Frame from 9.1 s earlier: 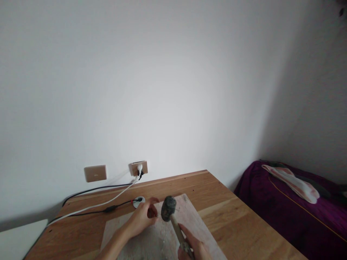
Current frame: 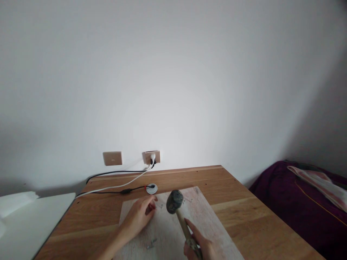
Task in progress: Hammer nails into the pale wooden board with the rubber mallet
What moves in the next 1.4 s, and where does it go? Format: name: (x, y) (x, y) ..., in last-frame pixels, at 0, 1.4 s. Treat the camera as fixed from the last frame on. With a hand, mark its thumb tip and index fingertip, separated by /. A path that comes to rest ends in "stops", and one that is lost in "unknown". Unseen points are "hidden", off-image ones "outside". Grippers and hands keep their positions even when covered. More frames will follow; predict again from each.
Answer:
rubber mallet with wooden handle: (179, 214) (166, 210)
left hand: (152, 212)/(158, 205) (153, 211)/(159, 198)
right hand: (184, 245)/(180, 220) (174, 244)/(170, 216)

